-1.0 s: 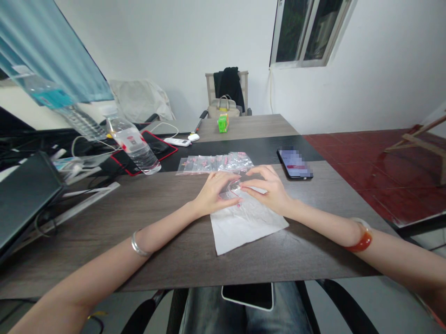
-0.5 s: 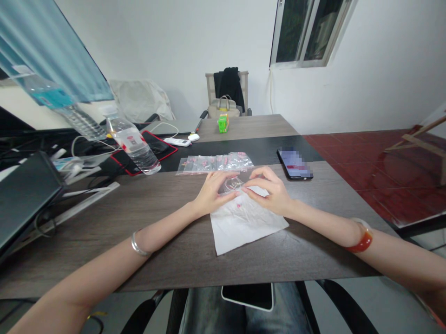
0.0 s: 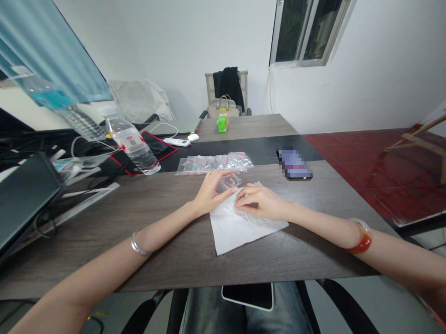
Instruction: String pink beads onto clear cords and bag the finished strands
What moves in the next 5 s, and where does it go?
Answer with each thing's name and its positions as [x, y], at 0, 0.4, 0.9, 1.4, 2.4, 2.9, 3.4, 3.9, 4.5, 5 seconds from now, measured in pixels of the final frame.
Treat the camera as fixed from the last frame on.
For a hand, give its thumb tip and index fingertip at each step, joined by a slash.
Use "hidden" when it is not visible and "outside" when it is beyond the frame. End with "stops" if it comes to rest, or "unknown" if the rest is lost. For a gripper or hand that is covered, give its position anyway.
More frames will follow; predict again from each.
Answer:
small clear zip bag: [230, 182] [231, 184] [233, 190] [234, 191] [241, 179] [242, 173] [238, 186] [236, 188] [239, 191] [240, 195]
white paper towel: [245, 222] [245, 222] [245, 222] [245, 222] [241, 218] [240, 238] stops
small pink bead: [238, 202] [238, 201] [242, 185] hidden hidden hidden hidden hidden hidden hidden
left hand: [237, 189]/[236, 174] [238, 193]/[238, 175] [244, 205]/[243, 183] [245, 202]/[244, 180] [250, 211]/[241, 165] [242, 200]/[232, 161] [236, 181]/[237, 182] [231, 176]/[231, 180] [236, 184]/[237, 185] [238, 187]/[238, 189]
right hand: [239, 208]/[236, 212] [240, 201]/[238, 204] [245, 188]/[242, 187] [243, 195]/[240, 194] [247, 183]/[245, 183] [253, 175]/[265, 153] [245, 180]/[246, 180] [245, 181]/[242, 184] [244, 184]/[243, 188] [241, 188]/[240, 192]

